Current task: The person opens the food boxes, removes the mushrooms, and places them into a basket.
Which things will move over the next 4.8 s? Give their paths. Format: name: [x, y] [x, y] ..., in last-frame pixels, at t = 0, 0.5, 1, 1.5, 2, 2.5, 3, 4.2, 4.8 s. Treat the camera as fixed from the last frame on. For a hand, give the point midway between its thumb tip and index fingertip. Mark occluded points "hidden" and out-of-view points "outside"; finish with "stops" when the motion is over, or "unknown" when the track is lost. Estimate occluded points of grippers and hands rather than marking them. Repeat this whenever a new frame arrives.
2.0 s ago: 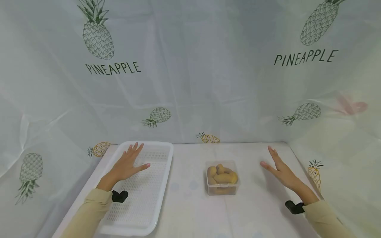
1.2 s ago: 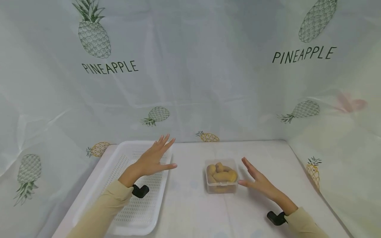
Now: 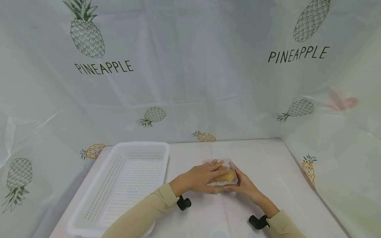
clear plastic box lid: [220, 171] [220, 171] [220, 171] [220, 171] [220, 171] [220, 170] [220, 166] [216, 147] [215, 147]
left hand: [226, 183] [230, 183] [231, 184] [231, 184] [231, 183] [231, 183] [229, 175] [209, 140] [204, 141]

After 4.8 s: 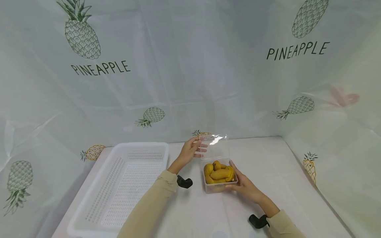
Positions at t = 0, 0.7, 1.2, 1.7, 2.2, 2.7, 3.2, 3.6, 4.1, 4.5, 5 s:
clear plastic box lid: [214, 146] [213, 147] [213, 149] [214, 154] [214, 157] [214, 155] [212, 152] stops
left hand: [203, 141] [201, 142] [201, 146] [201, 151] [202, 156] [200, 150] [199, 145] [200, 139] [216, 148] [226, 163] [228, 172]

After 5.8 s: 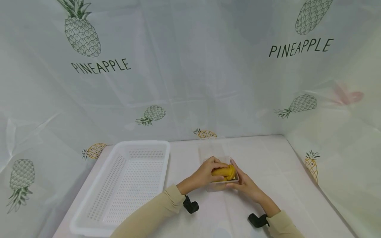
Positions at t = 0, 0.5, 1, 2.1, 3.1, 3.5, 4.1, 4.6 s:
yellow mushroom: [224, 172] [223, 170] [217, 160] [172, 147] [147, 159] [147, 165] [146, 168] [150, 169]
left hand: [228, 175] [228, 173] [221, 162] [174, 149] [147, 162] [148, 167] [147, 171] [149, 167]

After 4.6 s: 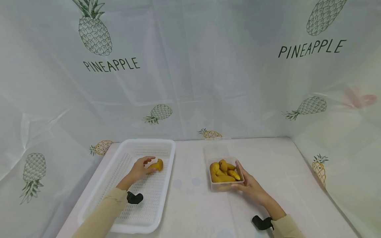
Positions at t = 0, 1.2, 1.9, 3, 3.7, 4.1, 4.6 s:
yellow mushroom: [226, 165] [226, 165] [226, 165] [228, 166] [227, 164] [228, 162] [226, 157]
left hand: [155, 166] [189, 145] [220, 155] [233, 169] [232, 166] [230, 163] [226, 158]

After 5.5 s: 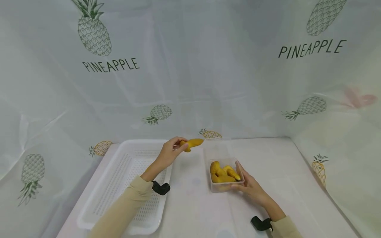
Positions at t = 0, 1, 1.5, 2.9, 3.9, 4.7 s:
yellow mushroom: [192, 143] [152, 149] [147, 156] [146, 160] stops
left hand: [188, 144] [146, 151] [141, 158] [138, 159] [143, 145] [181, 143]

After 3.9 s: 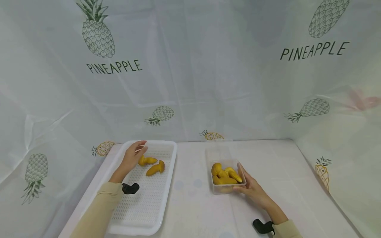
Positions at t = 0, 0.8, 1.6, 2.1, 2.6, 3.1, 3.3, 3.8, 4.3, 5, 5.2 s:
yellow mushroom: [226, 181] [226, 181] [226, 181] [226, 181] [226, 181] [226, 181] [226, 181] [227, 181] [228, 180] [226, 170] [221, 165]
left hand: [145, 146] [182, 144] [216, 168] [222, 176] [226, 181] [228, 184] [229, 184] [231, 185] [233, 184] [229, 171] [224, 165]

